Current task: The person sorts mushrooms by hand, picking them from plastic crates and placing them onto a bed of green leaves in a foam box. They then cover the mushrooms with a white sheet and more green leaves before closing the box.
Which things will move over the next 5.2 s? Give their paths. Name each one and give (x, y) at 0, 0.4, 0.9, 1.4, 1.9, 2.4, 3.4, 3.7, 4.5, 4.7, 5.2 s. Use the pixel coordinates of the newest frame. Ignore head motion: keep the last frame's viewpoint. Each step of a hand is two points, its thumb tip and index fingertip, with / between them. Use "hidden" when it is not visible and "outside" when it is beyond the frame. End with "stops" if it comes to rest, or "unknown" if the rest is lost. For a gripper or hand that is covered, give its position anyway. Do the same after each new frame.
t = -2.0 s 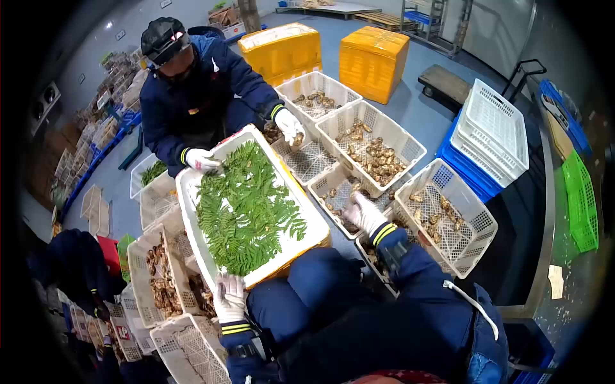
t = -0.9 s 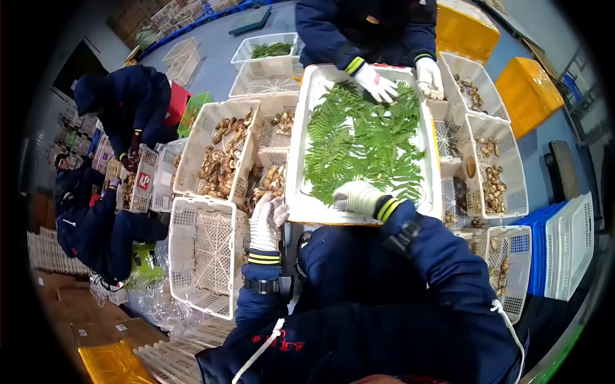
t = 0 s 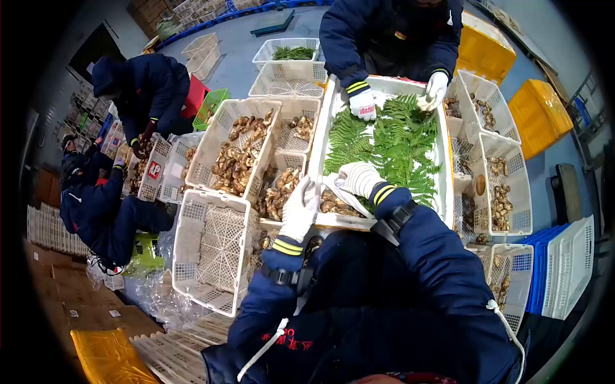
white cloth sheet: (382, 156) (385, 151) (384, 144) (386, 120) (392, 134) (397, 97) (396, 135) (389, 146) (394, 140) (397, 136) (392, 140)
green fern leaves: (386, 146) (387, 141) (387, 130) (397, 97) (395, 114) (370, 65) (393, 119) (392, 128) (400, 130) (403, 114) (399, 126)
left hand: (315, 196)/(304, 176) (334, 174)/(332, 166) (332, 143)/(331, 138) (318, 95)/(321, 96) (332, 123)/(333, 119) (327, 84)/(329, 80) (322, 149)/(324, 141) (326, 176)/(329, 169) (322, 162)/(323, 154) (319, 127)/(320, 121) (320, 156)/(322, 152)
right hand: (337, 182)/(343, 178) (348, 186)/(352, 165) (432, 192)/(432, 171) (459, 105)/(457, 102) (475, 148)/(478, 134) (476, 96)/(477, 90) (471, 164)/(475, 140) (461, 186)/(463, 166) (461, 165)/(463, 149) (471, 120)/(469, 94) (459, 135)/(463, 114)

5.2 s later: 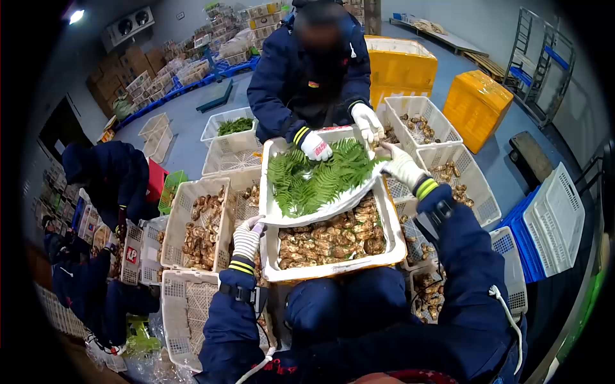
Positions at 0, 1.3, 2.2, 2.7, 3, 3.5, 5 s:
white cloth sheet: (322, 190) (314, 188) (315, 199) (304, 197) (301, 192) (313, 193) (313, 168)
green fern leaves: (319, 178) (301, 175) (315, 169) (317, 149) stops
left hand: (262, 222)/(263, 217) (272, 229)/(274, 223) (267, 223)/(269, 215) (297, 231)/(301, 225) (300, 234)/(300, 219) (297, 246)/(294, 235) (287, 244)/(280, 233)
right hand: (378, 166)/(379, 144) (368, 152)/(365, 149) (407, 197)/(402, 193) (328, 250)/(331, 216) (317, 236)/(316, 226) (332, 226)/(333, 223) (349, 170)/(353, 162)

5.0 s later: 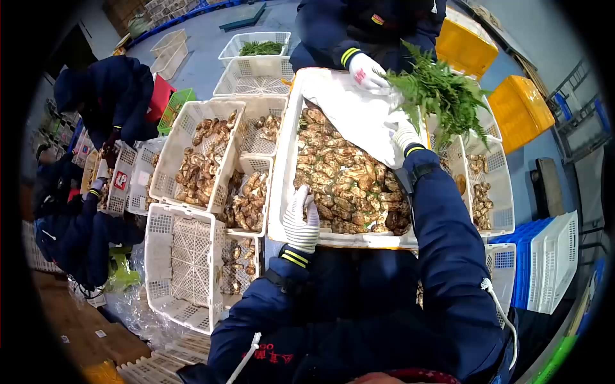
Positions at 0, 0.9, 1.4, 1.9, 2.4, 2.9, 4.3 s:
white cloth sheet: (357, 115) (371, 122) stops
brown mushroom: hidden hidden (349, 162) (346, 170) (374, 168) (330, 231) (190, 187)
left hand: (310, 204)/(305, 188) (302, 201)/(280, 181) (304, 201)/(282, 180) (304, 204)/(284, 182) (307, 205)/(297, 185) (320, 220)/(341, 219) (205, 202)/(188, 189)
right hand: (391, 129)/(397, 120) (369, 170)/(365, 163) (348, 169)/(351, 168) (354, 180)/(349, 172) (371, 176)/(370, 166) (333, 250)/(326, 240) (324, 223)/(320, 215)

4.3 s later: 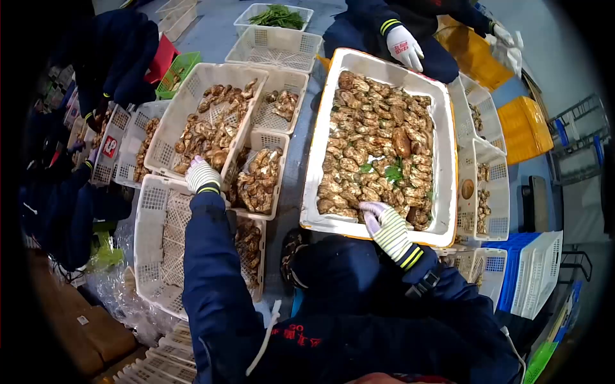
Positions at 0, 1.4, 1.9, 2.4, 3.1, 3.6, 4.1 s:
brown mushroom: hidden (386, 160) (392, 166) (383, 161) (369, 178) (472, 193) hidden
left hand: (217, 177)/(197, 161) (374, 177)/(373, 174) (375, 169)/(381, 173) (363, 169)/(369, 169) (346, 158)/(371, 161) (348, 163)/(356, 166) (351, 164)/(358, 167)
right hand: (368, 215)/(364, 206) (393, 158)/(392, 158) (395, 166)/(388, 161) (382, 163)/(388, 156) (367, 193)/(382, 161) (484, 179)/(482, 179) (448, 166)/(445, 159)

